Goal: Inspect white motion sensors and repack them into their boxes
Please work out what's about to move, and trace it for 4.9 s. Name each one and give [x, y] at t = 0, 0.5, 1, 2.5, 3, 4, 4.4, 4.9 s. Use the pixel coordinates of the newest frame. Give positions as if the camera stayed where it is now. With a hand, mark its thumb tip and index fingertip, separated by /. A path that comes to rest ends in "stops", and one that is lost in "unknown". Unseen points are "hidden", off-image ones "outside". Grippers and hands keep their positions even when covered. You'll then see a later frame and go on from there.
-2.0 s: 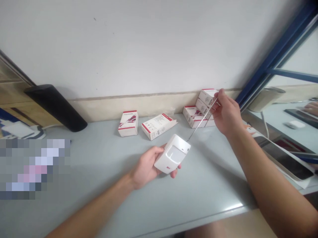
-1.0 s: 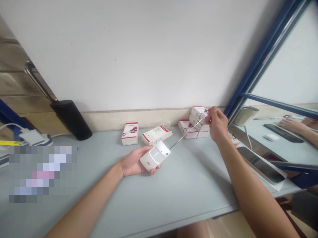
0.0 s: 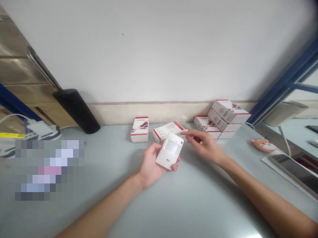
white motion sensor: [169, 151] [171, 153] [169, 150] [172, 152] [172, 153] [170, 148] [177, 143] [177, 143]
clear plastic bag: [181, 124] [184, 120] [195, 129] [200, 129] [196, 135] [178, 127] [185, 131] [179, 136]
left hand: [164, 146]/[175, 145] [165, 147]/[174, 145] [164, 145]/[173, 142] [166, 147]/[177, 146] [168, 147]/[178, 146] [168, 139]/[173, 137] [176, 147]/[177, 138] [177, 152]/[171, 132]
right hand: [187, 138]/[180, 136] [191, 116]/[189, 117] [210, 116]/[204, 117] [211, 117]/[206, 119] [206, 119]/[201, 120] [185, 139]/[181, 143] [183, 147]/[182, 141] [180, 152]/[186, 152]

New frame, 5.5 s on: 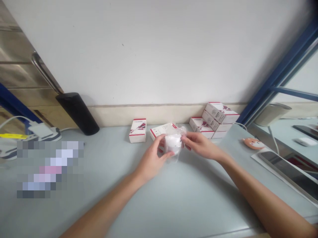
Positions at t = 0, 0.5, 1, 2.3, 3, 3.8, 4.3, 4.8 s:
white motion sensor: [173, 143] [173, 145] [173, 143] [159, 137] [169, 139] [168, 149] [169, 136] [163, 139]
clear plastic bag: [174, 141] [174, 142] [174, 141] [163, 137] [168, 138] [168, 149] [169, 135] [165, 138]
left hand: [174, 151]/[169, 137] [176, 153]/[172, 141] [175, 154]/[172, 141] [162, 138]/[158, 125] [164, 148]/[155, 123] [166, 141]/[166, 138] [168, 142]/[169, 140] [154, 131]/[159, 139]
right hand: [181, 138]/[183, 148] [177, 152]/[179, 154] [174, 159]/[174, 157] [177, 134]/[171, 138] [180, 145]/[181, 139] [177, 139]/[182, 146] [180, 133]/[184, 141] [178, 139]/[181, 142]

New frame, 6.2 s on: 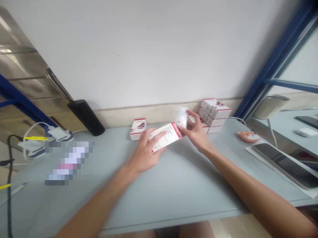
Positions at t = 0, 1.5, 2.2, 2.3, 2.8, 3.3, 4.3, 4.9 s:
white motion sensor: [181, 118] hidden [163, 136] [164, 138] hidden hidden hidden hidden
clear plastic bag: [181, 116] hidden [163, 136] [164, 137] hidden hidden hidden hidden
white and red sensor box: [164, 137] [154, 133] [161, 137] [161, 139] [160, 139] [158, 142] [157, 133] [149, 129]
left hand: [162, 146]/[165, 133] [157, 141]/[154, 131] [162, 145]/[160, 132] [162, 146]/[162, 137] [163, 147]/[165, 141] [161, 144]/[159, 137] [143, 131]/[143, 129] [147, 143]/[144, 128]
right hand: [177, 127]/[185, 113] [169, 133]/[166, 133] [175, 138]/[173, 131] [175, 137]/[174, 132] [168, 135]/[174, 122] [168, 139]/[163, 130] [166, 146]/[165, 129] [154, 140]/[148, 131]

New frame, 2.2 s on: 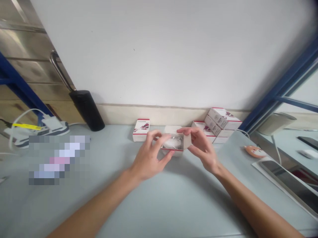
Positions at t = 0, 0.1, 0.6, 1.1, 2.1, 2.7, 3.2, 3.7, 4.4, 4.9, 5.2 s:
white and red sensor box: [174, 143] [174, 145] [171, 144] [171, 148] [164, 137] [152, 132] [158, 127] stops
white and red sensor box: [203, 130] [203, 130] [203, 130] [203, 130] [203, 130] [203, 130] [200, 128] [192, 130] [176, 147] [186, 148] [186, 154]
left hand: [170, 151]/[170, 136] [171, 152]/[172, 142] [173, 153]/[175, 147] [169, 149]/[169, 142] [148, 132]/[149, 130] [150, 146]/[148, 130] [145, 138]/[149, 130] [158, 143]/[164, 145] [174, 155]/[169, 137] [177, 163]/[186, 152] [177, 168]/[190, 161]
right hand: [188, 145]/[186, 137] [189, 145]/[186, 138] [180, 141]/[185, 127] [179, 145]/[176, 134] [172, 152]/[172, 133] [158, 143]/[152, 133] [193, 132]/[191, 125] [192, 136]/[193, 125] [176, 151]/[176, 129] [193, 130]/[186, 131] [189, 129]/[184, 133]

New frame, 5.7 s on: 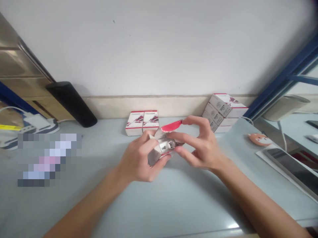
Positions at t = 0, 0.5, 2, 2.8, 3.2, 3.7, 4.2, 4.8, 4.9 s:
white and red sensor box: [164, 143] [161, 137] [166, 134] [154, 129] [160, 128] [171, 137] [169, 132] [172, 130] [166, 137]
small white mounting bracket: [167, 145] [165, 140] [167, 139] [182, 133] [184, 131] stops
left hand: [165, 153]/[160, 150] [157, 147]/[163, 139] [160, 144]/[165, 139] [154, 135]/[151, 123] [158, 139]/[160, 123] [165, 146]/[176, 141] [163, 146]/[168, 126] [167, 146]/[167, 118] [164, 145]/[166, 116]
right hand: [175, 147]/[170, 137] [174, 144]/[168, 136] [168, 143]/[174, 143] [183, 132]/[185, 133] [184, 126]/[180, 125] [177, 131]/[172, 130] [181, 129]/[178, 129] [211, 107]/[204, 111] [221, 103]/[211, 107]

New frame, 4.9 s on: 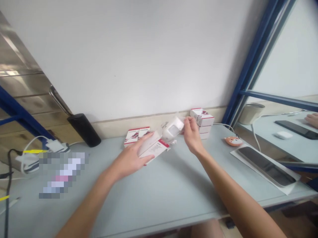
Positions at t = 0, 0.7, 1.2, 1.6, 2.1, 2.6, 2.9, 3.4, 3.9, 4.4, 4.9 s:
white and red sensor box: [153, 147] [165, 133] stops
white motion sensor: [174, 128] [190, 123] [163, 148] [159, 156] [157, 155] [154, 155] [155, 153] [152, 154] [152, 156] [152, 158] [153, 159]
clear plastic bag: [173, 129] [186, 124] [168, 139] [180, 119] [156, 127] [160, 125] stops
left hand: [151, 153]/[152, 132] [168, 137]/[171, 127] [158, 146]/[167, 149] [160, 152]/[166, 148] [153, 147]/[164, 147] [150, 150]/[158, 147] [151, 150]/[160, 150] [149, 147]/[158, 153] [149, 151]/[156, 158] [148, 152]/[157, 155] [149, 152]/[158, 154]
right hand: [186, 119]/[184, 121] [203, 118]/[201, 117] [173, 124]/[176, 129] [181, 113]/[184, 112] [158, 123]/[156, 124] [164, 134]/[163, 136] [162, 133]/[163, 142] [191, 110]/[189, 116] [188, 112]/[189, 121] [181, 121]/[181, 121] [180, 124]/[180, 125]

